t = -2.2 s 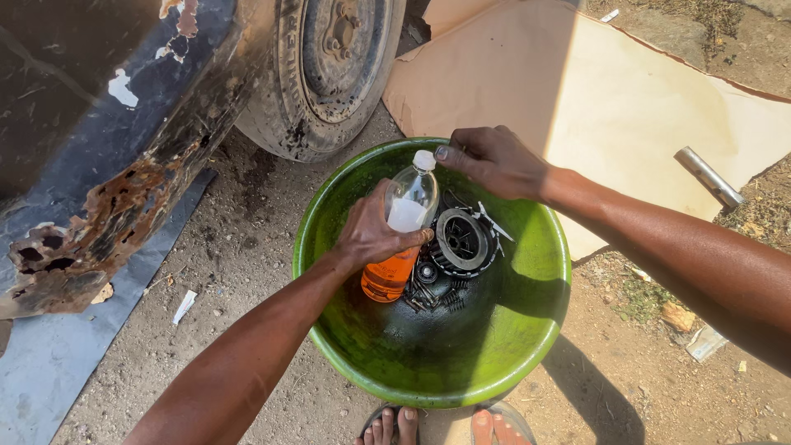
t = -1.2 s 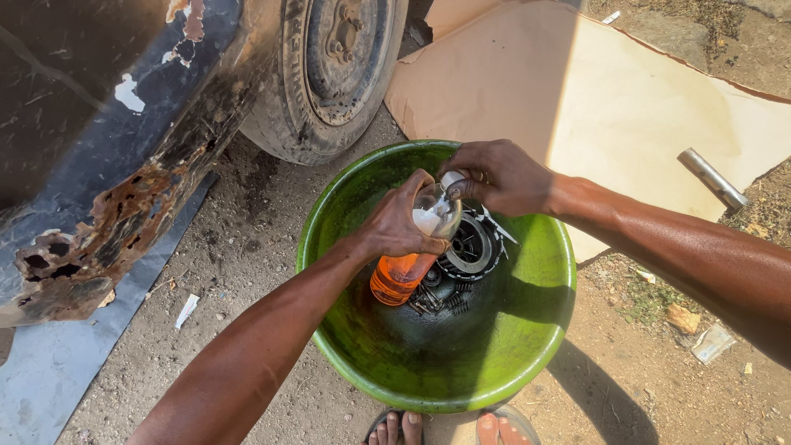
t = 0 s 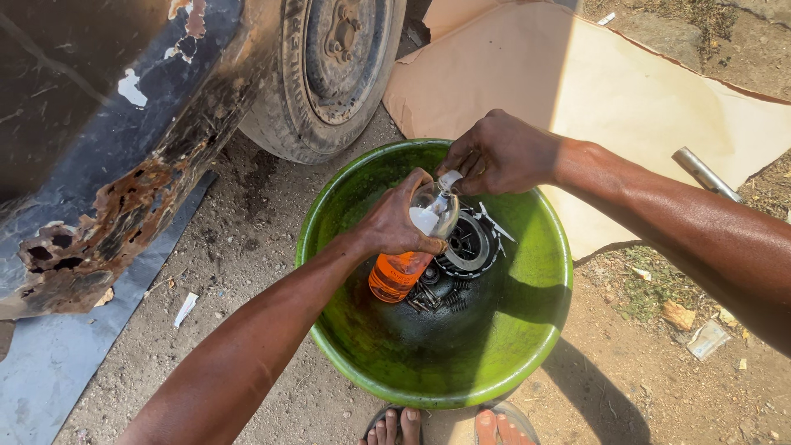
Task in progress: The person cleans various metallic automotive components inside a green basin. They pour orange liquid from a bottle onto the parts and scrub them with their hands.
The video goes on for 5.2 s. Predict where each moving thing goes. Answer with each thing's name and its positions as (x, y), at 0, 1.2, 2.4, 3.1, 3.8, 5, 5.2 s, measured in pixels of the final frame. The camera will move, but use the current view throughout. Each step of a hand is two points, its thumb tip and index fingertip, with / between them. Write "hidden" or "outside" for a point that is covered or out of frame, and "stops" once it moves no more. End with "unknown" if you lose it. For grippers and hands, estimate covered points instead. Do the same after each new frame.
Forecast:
plastic bottle of orange liquid: (413, 241) (411, 243) (501, 96) (487, 114) (488, 115) (489, 100) (491, 100)
star-shaped metal ring plate: hidden hidden (397, 243) (397, 243) (399, 240) (410, 206) (411, 214)
left hand: (443, 249)/(433, 192) (446, 238)/(430, 185) (399, 208)/(406, 202) (411, 194)/(424, 192) (406, 206)/(403, 208) (426, 212)/(424, 198) (425, 200)/(420, 196)
right hand: (462, 188)/(448, 172) (433, 159)/(462, 182) (476, 124)/(482, 107) (466, 153)/(465, 119) (464, 145)/(464, 124) (465, 135)/(460, 112) (467, 131)/(465, 104)

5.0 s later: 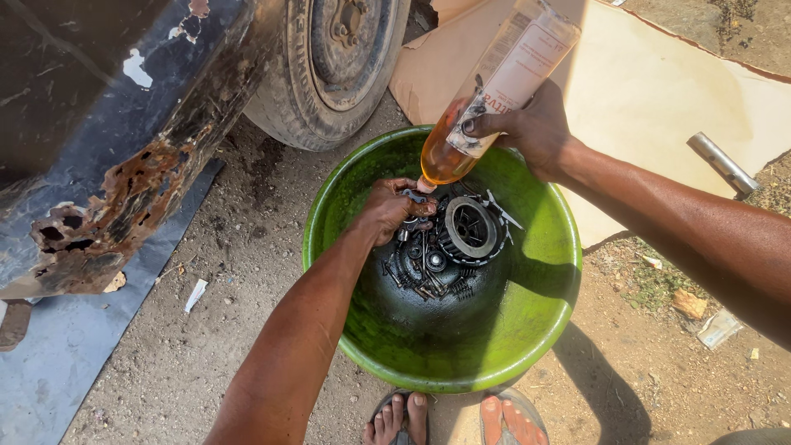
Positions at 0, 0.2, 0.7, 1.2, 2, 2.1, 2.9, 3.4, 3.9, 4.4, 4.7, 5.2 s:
plastic bottle of orange liquid: (499, 91) (501, 92) (500, 81) (498, 83) (484, 105) (479, 106) (465, 99) (489, 104) (512, 88) (500, 80) (490, 86) (519, 95)
star-shaped metal ring plate: (417, 200) (417, 208) (411, 192) (416, 191) (420, 190) (421, 190) (408, 195) (420, 194) (423, 188) (416, 182) (409, 187) (415, 190)
left hand: (433, 206)/(430, 191) (432, 194)/(426, 190) (432, 203)/(416, 183) (430, 195)/(429, 187) (440, 199)/(434, 190) (442, 193)/(437, 193) (414, 176)/(416, 184) (441, 205)/(418, 184) (436, 202)/(437, 183) (428, 168)/(434, 173) (433, 203)/(423, 178) (434, 199)/(427, 182)
right hand: (474, 127)/(469, 104) (476, 124)/(474, 95) (474, 120)/(473, 89) (471, 113)/(489, 75) (471, 127)/(476, 101) (465, 129)/(474, 94) (455, 119)/(477, 77) (473, 132)/(480, 97) (490, 123)/(494, 91) (483, 116)/(478, 87) (473, 118)/(475, 83) (501, 139)/(499, 89)

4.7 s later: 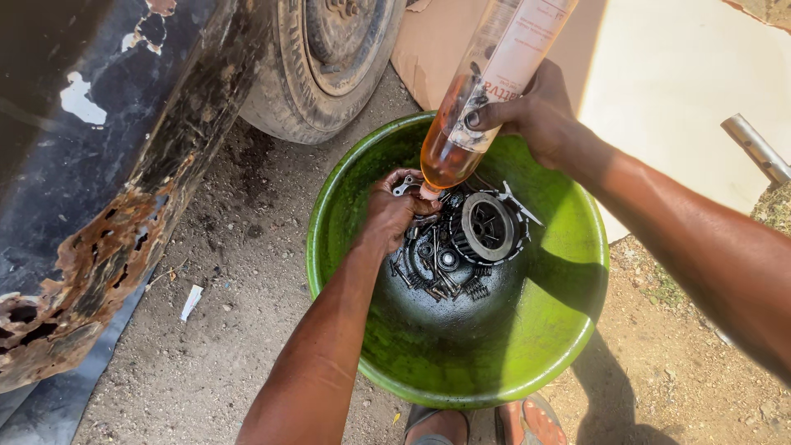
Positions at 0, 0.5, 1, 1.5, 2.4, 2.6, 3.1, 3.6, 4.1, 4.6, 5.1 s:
plastic bottle of orange liquid: (497, 80) (531, 90) (531, 102) (523, 103) (485, 81) (494, 86) (490, 91) (501, 85) (514, 78) (531, 83) (522, 79)
star-shaped metal ring plate: (408, 188) (414, 190) (419, 198) (415, 192) (418, 196) (422, 198) (427, 198) (429, 196) (440, 193) (414, 181) (411, 185)
left hand: (435, 204)/(423, 176) (435, 199)/(427, 180) (431, 196)/(426, 182) (436, 202)/(428, 181) (425, 181)/(425, 179) (425, 176)/(426, 174) (428, 173)/(429, 173) (432, 177)/(435, 174) (428, 172)/(443, 166) (429, 188)/(423, 167) (413, 158)/(424, 178)
right hand: (478, 118)/(480, 75) (510, 142)/(508, 83) (500, 158)/(521, 84) (490, 143)/(513, 87) (462, 127)/(479, 59) (472, 130)/(489, 60) (476, 126)/(493, 61) (486, 122)/(502, 56) (496, 117)/(515, 50) (505, 120)/(525, 52) (505, 116)/(509, 57)

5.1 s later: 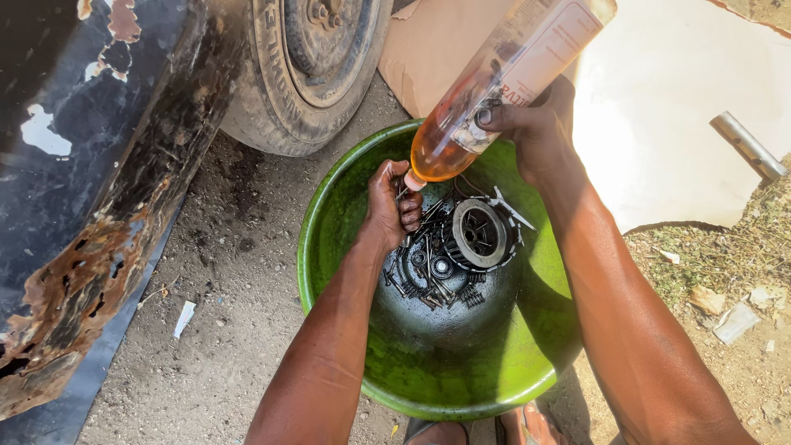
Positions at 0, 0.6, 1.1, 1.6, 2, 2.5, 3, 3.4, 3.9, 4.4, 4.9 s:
plastic bottle of orange liquid: (507, 84) (512, 83) (512, 82) (511, 80) (508, 83) (496, 81) (511, 76) (515, 72) (516, 86) (526, 65) (527, 68)
star-shaped metal ring plate: (402, 192) (409, 188) (410, 190) (412, 194) (402, 187) (407, 180) (415, 193) (401, 186) (409, 175) (408, 183) (415, 189)
left hand: (403, 165)/(415, 184) (420, 195)/(415, 169) (417, 176)/(420, 181) (415, 193)/(414, 160) (421, 194)/(415, 174) (417, 197)/(411, 162) (406, 179)/(421, 175) (420, 184)/(416, 178) (422, 193)/(415, 185) (404, 197)/(407, 195) (405, 196)/(401, 199)
right hand: (491, 123)/(494, 62) (492, 125)/(493, 67) (489, 117)/(511, 45) (483, 118)/(498, 56) (484, 122)/(496, 52) (472, 120)/(484, 64) (486, 110)/(498, 53) (497, 103)/(504, 67) (545, 66)/(512, 75) (544, 25)/(499, 62) (549, 30)/(498, 67)

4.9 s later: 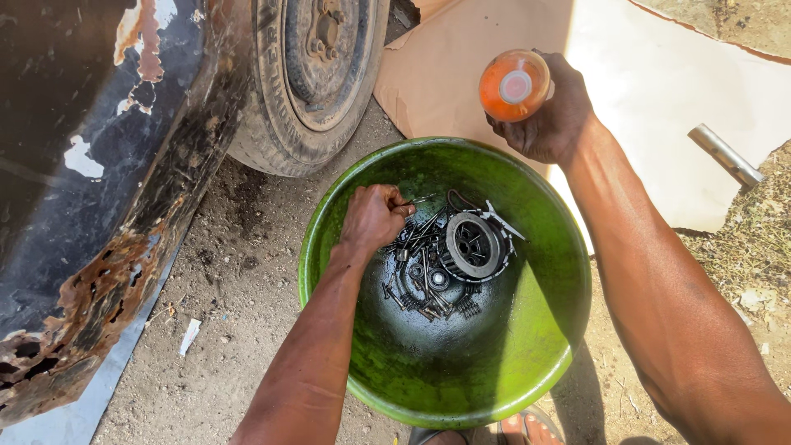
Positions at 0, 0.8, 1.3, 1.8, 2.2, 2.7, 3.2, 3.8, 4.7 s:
plastic bottle of orange liquid: (518, 87) (558, 79) (564, 74) (514, 97) (513, 107) (509, 111) (506, 110) (513, 90) (499, 81)
star-shaped metal ring plate: (415, 200) (447, 103) (473, 112) (473, 112) (473, 112) (473, 112) (473, 112) hidden hidden
small metal bushing: hidden hidden hidden hidden hidden hidden (397, 224) (415, 203) (408, 195)
left hand: (405, 208)/(402, 211) (436, 111)/(431, 115) (413, 175)/(421, 159) (446, 202)/(426, 210) (416, 233)/(416, 231) (388, 251)/(389, 250) (400, 223)/(396, 229) (414, 194)/(418, 205) (405, 175)/(417, 198)
right hand: (537, 52)/(490, 86) (585, 50)/(533, 79) (597, 46)/(537, 70) (527, 64)/(495, 91) (533, 73)/(494, 99) (534, 78)/(489, 103) (529, 75)/(487, 100) (501, 104)/(527, 80) (479, 106)/(517, 51)

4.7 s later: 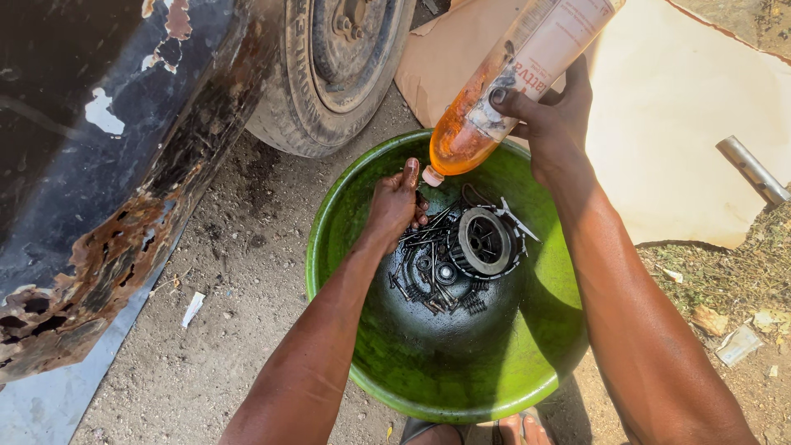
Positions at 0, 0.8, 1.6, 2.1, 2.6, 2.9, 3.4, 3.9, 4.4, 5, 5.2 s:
plastic bottle of orange liquid: (522, 77) (513, 75) (510, 74) (503, 76) (500, 74) (491, 84) (495, 82) (480, 89) (486, 91) (484, 89) (490, 91)
small metal bushing: (418, 188) (423, 192) (416, 194) (416, 193) (421, 201) (422, 204) (417, 200) (420, 195) (422, 202) (421, 208) (415, 202)
left hand: (417, 167)/(426, 191) (430, 188)/(433, 187) (410, 171)/(422, 194) (433, 195)/(434, 194) (425, 191)/(435, 194) (428, 191)/(431, 203) (420, 185)/(428, 191) (415, 180)/(426, 191) (424, 188)/(433, 193) (430, 198)/(427, 191) (432, 202)/(425, 189)
right hand: (500, 101)/(544, 48) (490, 104)/(536, 37) (488, 105)/(534, 35) (481, 110)/(528, 38) (480, 107)/(524, 35) (472, 116)/(513, 41) (477, 117)/(518, 49) (456, 123)/(505, 42) (472, 122)/(513, 50) (466, 123)/(504, 45) (471, 122)/(508, 45)

